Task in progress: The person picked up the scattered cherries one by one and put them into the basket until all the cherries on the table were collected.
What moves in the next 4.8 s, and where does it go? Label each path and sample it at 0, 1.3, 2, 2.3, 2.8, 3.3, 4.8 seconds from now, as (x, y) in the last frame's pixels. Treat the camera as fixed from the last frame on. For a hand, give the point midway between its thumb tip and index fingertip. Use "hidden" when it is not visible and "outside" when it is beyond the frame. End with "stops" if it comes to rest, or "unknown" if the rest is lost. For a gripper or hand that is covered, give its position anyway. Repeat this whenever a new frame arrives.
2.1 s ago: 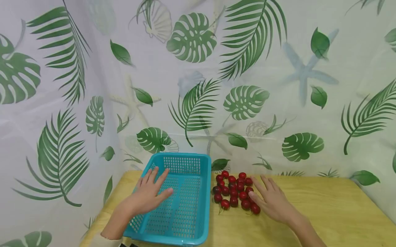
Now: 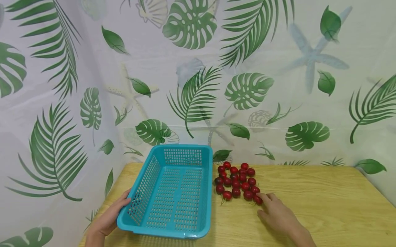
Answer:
dark red cherry: (258, 199) (260, 204) (266, 203) (261, 201) (264, 195) (248, 189) (189, 225)
right hand: (258, 196) (259, 197) (261, 195) (262, 194) (255, 187) (238, 181) (191, 214)

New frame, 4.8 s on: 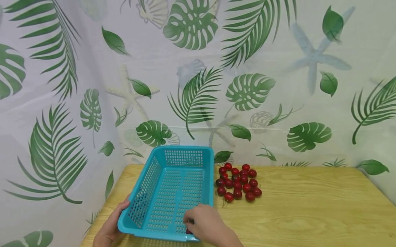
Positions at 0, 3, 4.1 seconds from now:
right hand: (192, 217) (227, 203) (237, 202)

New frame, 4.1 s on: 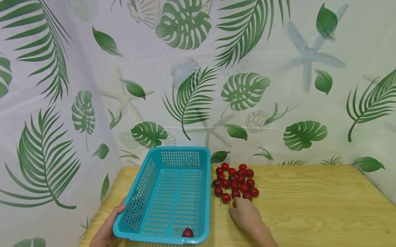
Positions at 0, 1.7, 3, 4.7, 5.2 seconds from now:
bright red cherry: (226, 198) (221, 184) (190, 230) (188, 223) (189, 223)
right hand: (235, 202) (231, 185) (197, 216) (199, 212) (219, 190)

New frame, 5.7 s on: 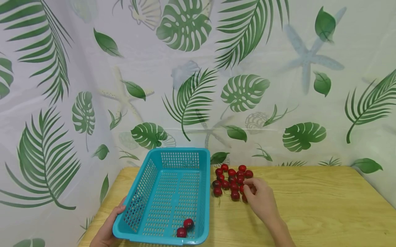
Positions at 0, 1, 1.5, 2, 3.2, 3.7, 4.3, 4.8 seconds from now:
dark red cherry: (254, 193) (254, 193) (253, 193) (254, 196) (260, 206) (266, 193) (233, 199) (207, 205)
right hand: (246, 180) (263, 183) (256, 188) (259, 189) (265, 196) (257, 185) (227, 190) (203, 196)

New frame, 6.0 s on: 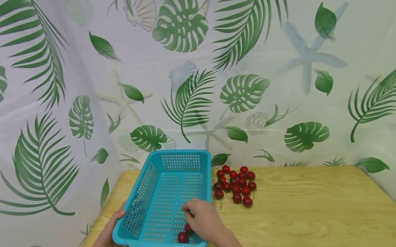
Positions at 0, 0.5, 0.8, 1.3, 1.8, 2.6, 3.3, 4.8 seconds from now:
right hand: (190, 205) (190, 203) (191, 203) (194, 198) (218, 186) (224, 204) (229, 200) (235, 198)

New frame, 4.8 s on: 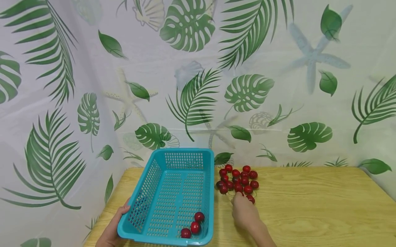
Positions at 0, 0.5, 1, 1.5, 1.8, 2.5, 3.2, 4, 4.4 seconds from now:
dark red cherry: (223, 189) (216, 176) (202, 188) (200, 198) (200, 207) (201, 206) (201, 200) stops
right hand: (238, 196) (228, 186) (218, 192) stops

